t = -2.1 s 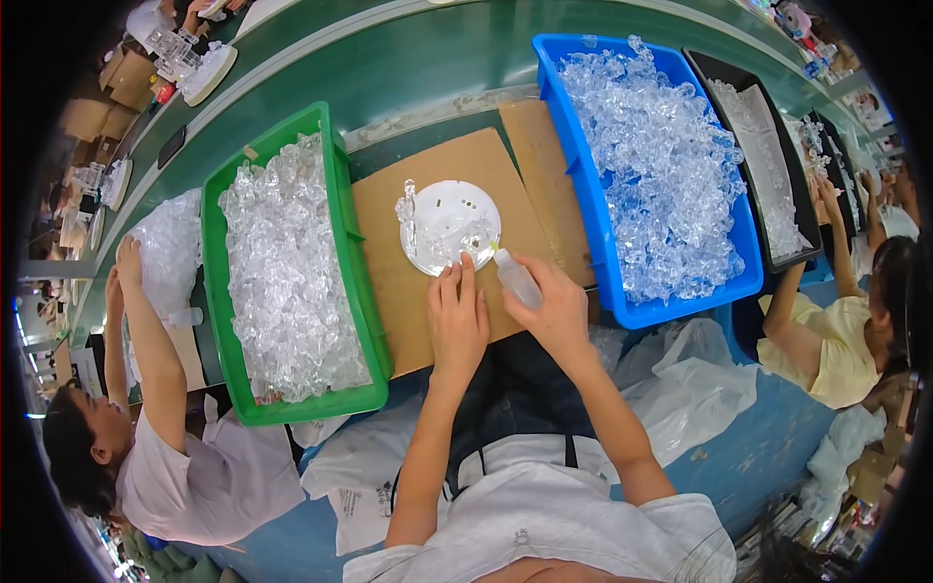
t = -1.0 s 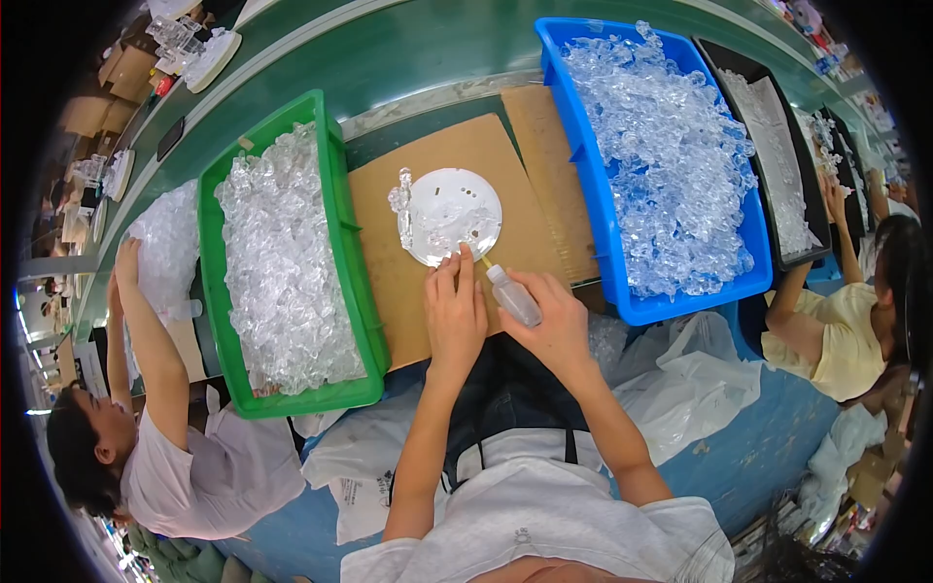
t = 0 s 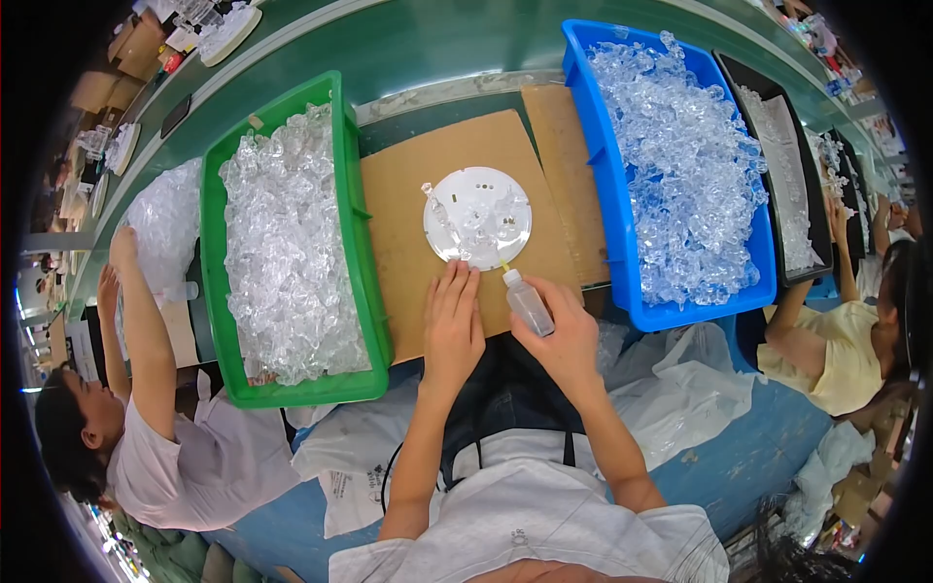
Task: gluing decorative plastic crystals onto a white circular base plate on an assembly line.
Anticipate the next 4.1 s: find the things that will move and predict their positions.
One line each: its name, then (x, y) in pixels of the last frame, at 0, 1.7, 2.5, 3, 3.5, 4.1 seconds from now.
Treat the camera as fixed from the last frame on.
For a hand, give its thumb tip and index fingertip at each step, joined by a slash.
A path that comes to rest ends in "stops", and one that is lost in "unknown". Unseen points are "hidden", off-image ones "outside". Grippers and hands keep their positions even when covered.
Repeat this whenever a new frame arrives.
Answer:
white round base plate with crystal cross: (477, 219) hidden (481, 219) (480, 211) (419, 41) (768, 12)
small glue bottle with yellow tip: (528, 303) (523, 311) (514, 313) (572, 191) (561, 199) (575, 177)
right hand: (521, 316)/(532, 280) (519, 323)/(531, 287) (515, 323)/(525, 288) (556, 199)/(588, 176) (545, 212)/(576, 188) (550, 205)/(590, 172)

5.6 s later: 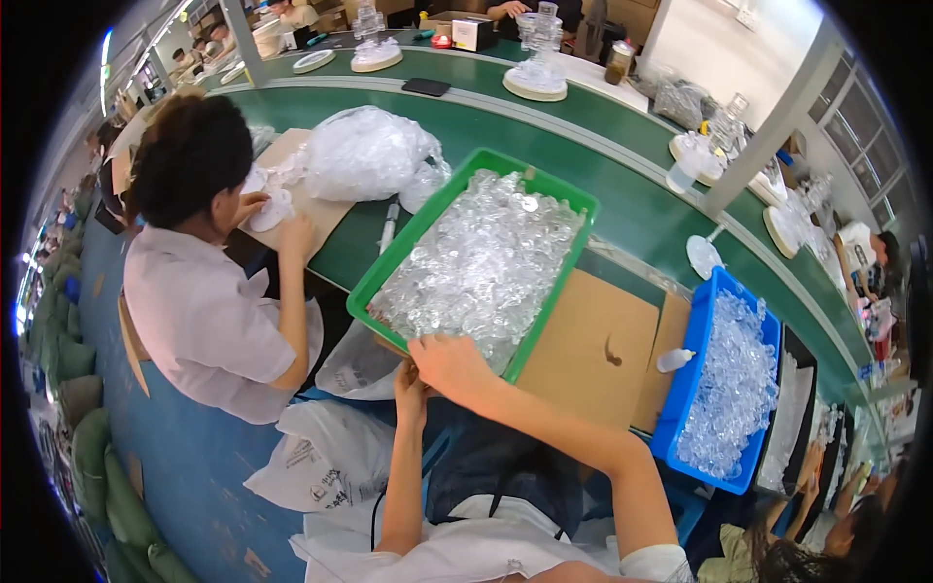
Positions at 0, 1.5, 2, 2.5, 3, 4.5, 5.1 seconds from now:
left hand: (426, 367)/(421, 352) (559, 462)/(579, 433) (642, 462)/(654, 420) (526, 459)/(543, 442) (433, 467)/(448, 438) (555, 557)/(586, 558) (530, 571)/(571, 569)
right hand: (425, 364)/(424, 351) (735, 481)/(748, 482) (715, 487)/(721, 494) (702, 410)/(732, 384) (741, 465)/(740, 443) (553, 474)/(552, 459) (573, 455)/(571, 440)

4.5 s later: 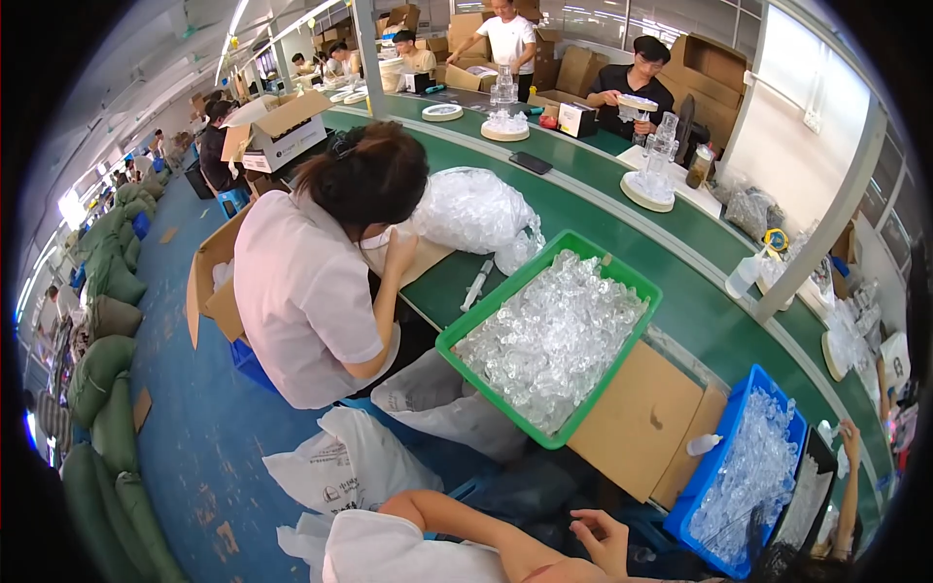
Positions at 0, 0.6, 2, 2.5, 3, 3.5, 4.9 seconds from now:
left hand: outside outside (394, 532)/(394, 534) (378, 535)/(374, 536) (484, 476)/(498, 471) (586, 426)/(596, 400) (620, 329)/(636, 305)
right hand: (571, 528)/(573, 514) (594, 512)/(595, 498) (615, 540)/(618, 535) (613, 546)/(617, 541) (614, 533)/(620, 526) (610, 523)/(616, 516) (620, 519)/(627, 508)

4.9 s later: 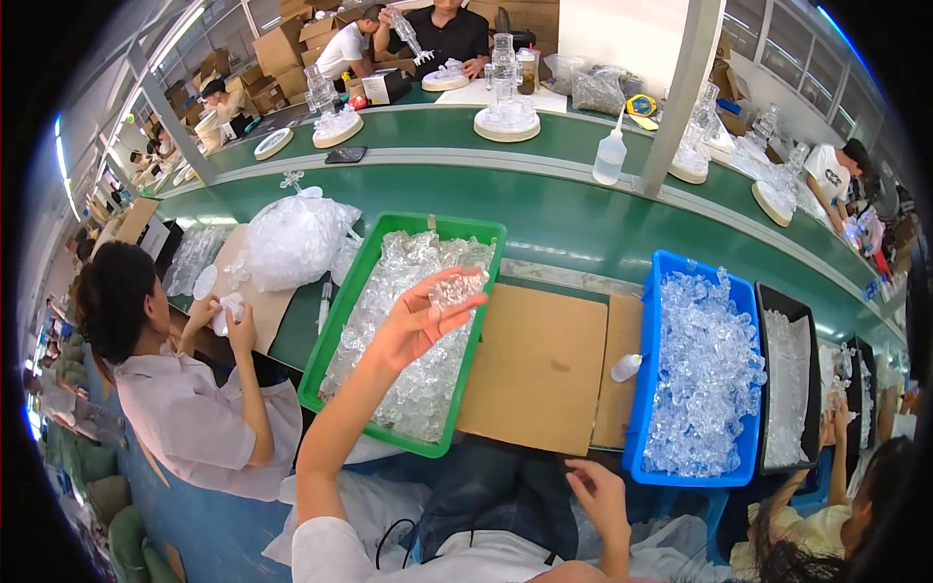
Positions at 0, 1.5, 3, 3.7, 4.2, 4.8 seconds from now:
clear plastic crystal figurine: (456, 289) (535, 336) stops
left hand: (437, 305)/(455, 264) (529, 356)/(529, 315) (527, 352)/(533, 313) (527, 352)/(536, 315) (528, 355)/(534, 314) (529, 362)/(538, 325)
right hand: (570, 476)/(572, 463) (543, 333)/(541, 313) (546, 332)/(544, 316) (545, 335)/(545, 318) (545, 336)/(546, 318) (536, 346)/(543, 323)

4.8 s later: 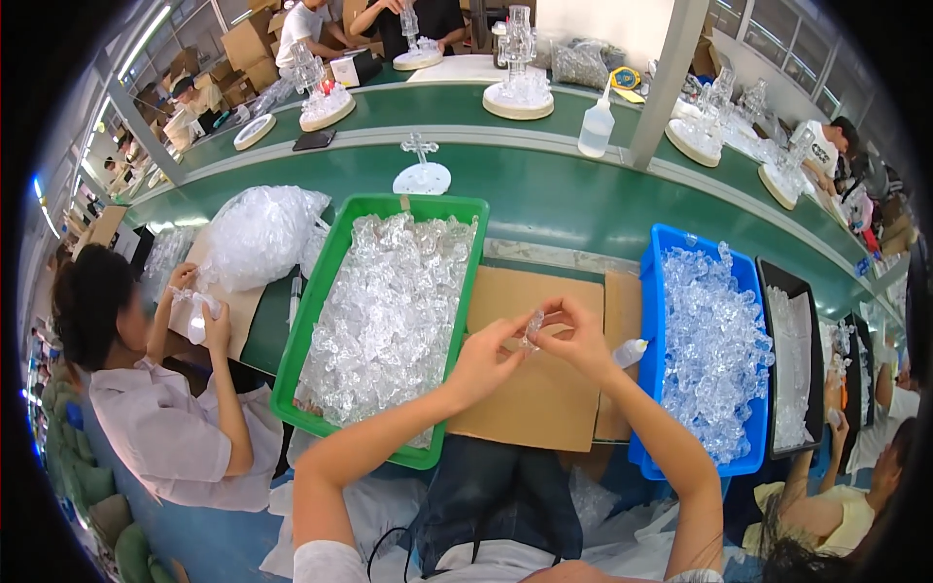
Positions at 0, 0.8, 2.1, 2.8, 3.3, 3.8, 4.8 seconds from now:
clear plastic crystal figurine: (531, 331) (555, 313) (561, 312) (543, 328) (537, 328) (547, 331) (556, 333)
white round base plate with crystal cross: (421, 179) (421, 179) (546, 323) (508, 320) (496, 315) (534, 320) (547, 318)
left hand: (525, 352)/(533, 310) (438, 158)/(441, 138) (520, 309)/(517, 303) (552, 376)/(547, 345) (553, 377)/(548, 347) (543, 379)/(538, 344) (542, 380)/(536, 349)
right hand: (532, 335)/(539, 308) (553, 327)/(568, 304) (555, 322)/(566, 304) (545, 327)/(555, 308) (543, 328)/(554, 312) (555, 341)/(569, 321) (559, 337)/(571, 327)

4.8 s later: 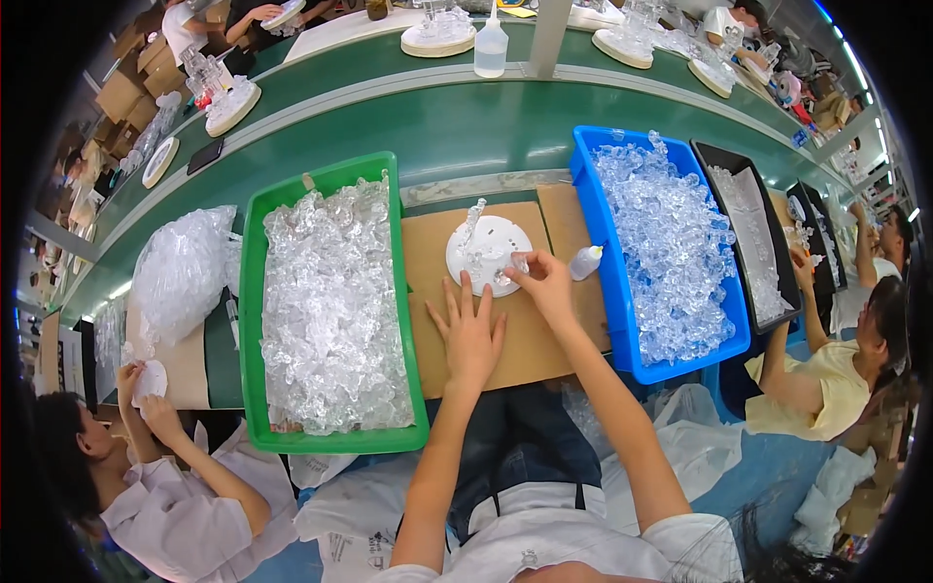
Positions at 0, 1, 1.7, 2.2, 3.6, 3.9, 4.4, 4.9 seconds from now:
small glue bottle with yellow tip: (585, 262) (585, 262) (549, 327) (535, 310) (558, 322) (552, 320) (545, 329) (532, 324)
clear plastic crystal figurine: (503, 267) (504, 266) (494, 268) (494, 268) (529, 268) stops
white round base plate with crystal cross: (488, 255) (483, 256) (483, 257) (482, 257) (514, 256) stops
right hand: (507, 270)/(516, 255) (511, 287)/(525, 263) (541, 334)/(564, 307) (524, 321)/(541, 309) (543, 332)/(558, 317) (540, 328)/(556, 314) (536, 339)/(551, 328) (525, 333)/(540, 321)

